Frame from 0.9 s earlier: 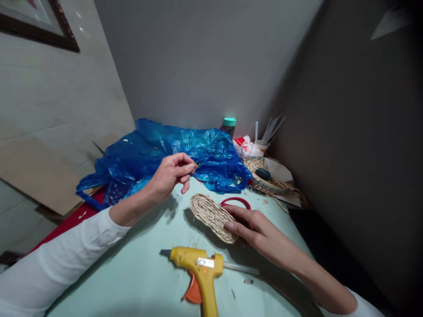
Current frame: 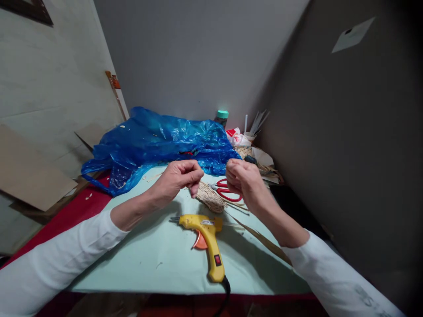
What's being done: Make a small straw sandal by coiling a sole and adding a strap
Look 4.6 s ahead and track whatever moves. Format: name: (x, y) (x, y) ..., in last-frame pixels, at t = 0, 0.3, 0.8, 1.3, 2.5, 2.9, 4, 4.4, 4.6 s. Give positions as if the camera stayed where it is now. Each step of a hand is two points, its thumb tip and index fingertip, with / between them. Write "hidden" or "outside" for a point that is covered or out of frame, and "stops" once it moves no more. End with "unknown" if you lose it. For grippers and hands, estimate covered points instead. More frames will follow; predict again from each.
short straw scrap: (204, 173) (210, 176) (205, 175) (204, 168) (202, 163) (200, 164) hidden hidden hidden
narrow straw tail piece: hidden hidden hidden hidden hidden hidden (235, 191) (228, 187) (225, 189)
left hand: (207, 172)/(197, 181) (211, 175)/(214, 179) (204, 173)/(203, 180) (205, 169)/(197, 180) (203, 164)/(202, 165) (201, 166)/(193, 174) (212, 184)/(218, 184) (214, 188)/(220, 190) (215, 190)/(221, 195)
right hand: (228, 168)/(239, 179) (215, 165)/(221, 182) (212, 169)/(213, 178) (233, 171)/(235, 179) (228, 179)/(224, 186) (223, 200)/(223, 201) (230, 195)/(223, 191) (233, 190)/(229, 188) (230, 186)/(228, 187)

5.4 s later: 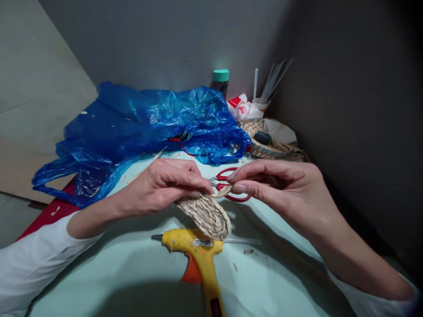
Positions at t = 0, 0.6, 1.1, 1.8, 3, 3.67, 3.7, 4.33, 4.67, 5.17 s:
oval coiled straw sole: (205, 213) (183, 195) (164, 181) (159, 175) (182, 207) (184, 202) (184, 203) (183, 206) (186, 207) (190, 212)
red-handled scissors: (227, 181) (227, 181) (221, 184) (226, 172) (237, 202) (231, 205) (231, 206) (235, 214) (237, 213) (232, 214)
narrow straw tail piece: (225, 189) (222, 156) (192, 144) (191, 133) (235, 165) (228, 166) (227, 166) (217, 175) (216, 177) (223, 166)
left hand: (202, 193)/(216, 197) (181, 178)/(186, 175) (161, 167)/(168, 165) (152, 162)/(160, 157) (175, 189)/(179, 185) (174, 190)/(174, 186) (174, 189)/(172, 186) (181, 195)/(173, 185) (184, 193)/(182, 191) (185, 195)/(186, 189)
right hand: (232, 187)/(233, 185) (277, 143)/(253, 149) (234, 193)/(222, 186) (236, 186)/(231, 171) (238, 226)/(226, 193) (225, 225)/(224, 196) (224, 225)/(223, 197) (230, 216)/(227, 227) (225, 213)/(236, 227) (206, 228)/(227, 226)

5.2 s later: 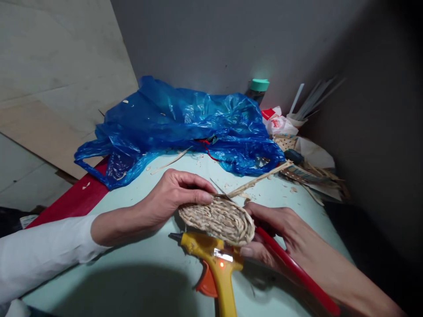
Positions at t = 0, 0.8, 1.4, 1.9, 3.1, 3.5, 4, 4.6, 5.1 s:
oval coiled straw sole: (217, 219) (214, 213) (219, 215) (223, 214) (252, 166) (272, 157) (280, 156) (294, 152) (333, 132)
red-handled scissors: (262, 232) (251, 198) (257, 219) stops
short straw scrap: hidden (199, 166) (199, 166) (199, 166) (199, 166) (199, 166) (232, 190) (220, 175) hidden
narrow straw tail piece: (259, 179) (241, 188) (229, 193) (229, 193) (229, 193) (229, 193) (229, 193) (226, 188) outside
left hand: (216, 200)/(216, 194) (208, 195)/(221, 194) (211, 198)/(226, 199) (220, 203)/(225, 202) (190, 151)/(188, 161) (204, 171)/(192, 170) (224, 188)/(231, 189) (209, 169)/(214, 177) (267, 242)/(266, 254)
right hand: (234, 241)/(254, 244) (258, 206)/(250, 200) (237, 218)/(250, 243) (246, 216)/(246, 233) (273, 185)/(271, 196) (279, 187)/(282, 189) (295, 182)/(295, 186) (305, 178)/(306, 184) (341, 155)/(350, 163)

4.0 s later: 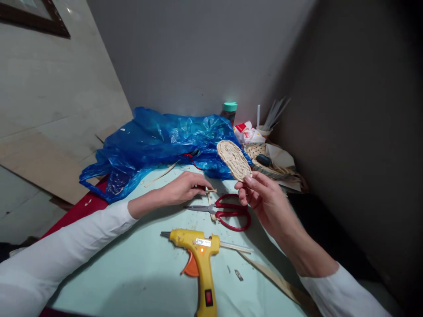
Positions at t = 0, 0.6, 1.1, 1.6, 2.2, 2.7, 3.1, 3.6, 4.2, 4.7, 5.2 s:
oval coiled straw sole: (234, 161) (242, 157) (262, 142) (250, 126) (246, 121) (270, 76) (243, 120) (204, 146) (205, 170) (214, 179) (212, 179)
long flat straw strip: (274, 277) (274, 277) (274, 277) (274, 277) (335, 315) (252, 167) (252, 162) (252, 153) stops
short straw scrap: (210, 191) (199, 180) hidden hidden hidden hidden hidden hidden hidden hidden hidden
narrow straw tail piece: (211, 207) (204, 189) (265, 234) hidden hidden hidden hidden hidden hidden hidden hidden
left hand: (204, 191)/(211, 192) (192, 178)/(196, 183) (224, 220)/(224, 229) unknown
right hand: (242, 177)/(249, 181) (249, 174)/(255, 179) (271, 157)/(275, 161) (261, 142)/(265, 143) (256, 137)/(266, 143) (292, 112)/(292, 119) (260, 144)/(260, 148) (211, 169)/(210, 175) (230, 177)/(237, 194) (231, 168)/(229, 185) (234, 175)/(234, 184)

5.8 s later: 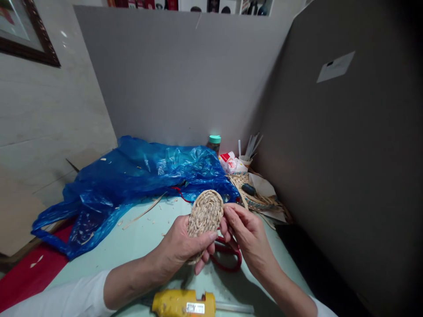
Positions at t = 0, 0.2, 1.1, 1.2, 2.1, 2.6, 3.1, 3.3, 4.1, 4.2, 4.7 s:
oval coiled straw sole: (204, 222) (206, 222) (205, 223) (203, 225) (197, 211) (195, 207) (198, 213) (200, 216) (203, 211) (201, 208) (204, 215)
left hand: (221, 230)/(217, 242) (221, 231)/(221, 231) (219, 236)/(220, 239) (216, 235)/(219, 237) (216, 223)/(213, 218) (212, 221)/(205, 210) (216, 229)/(210, 212) (215, 234)/(211, 217) (219, 233)/(216, 219) (217, 231)/(213, 218) (217, 229)/(213, 228)
right hand: (224, 204)/(223, 225) (223, 206)/(219, 215) (225, 206)/(222, 212) (223, 208)/(222, 211) (223, 207)/(222, 216) (212, 222)/(206, 225) (217, 226)/(210, 230) (215, 233)/(215, 246) (224, 223)/(229, 235) (227, 221)/(232, 233) unknown

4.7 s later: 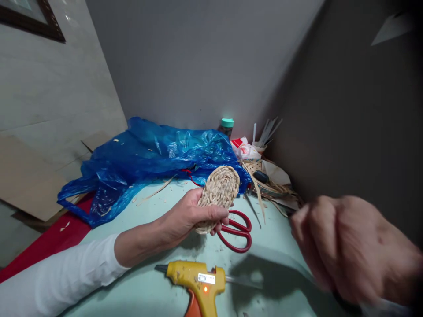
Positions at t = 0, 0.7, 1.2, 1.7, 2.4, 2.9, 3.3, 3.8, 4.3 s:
oval coiled straw sole: (217, 198) (233, 217) (234, 224) (240, 205) (221, 182) (213, 209) (203, 186) (174, 195) (178, 203)
red-handled scissors: (229, 228) (229, 228) (229, 228) (229, 228) (229, 228) (229, 228) (229, 228) (220, 208) (211, 223)
left hand: (233, 212)/(227, 211) (241, 250)/(232, 254) (244, 246)/(240, 241) (231, 210)/(229, 211) (230, 201)/(229, 187) (218, 184)/(223, 192) (214, 190)/(214, 176) (180, 189)/(186, 182) (188, 197)/(190, 193)

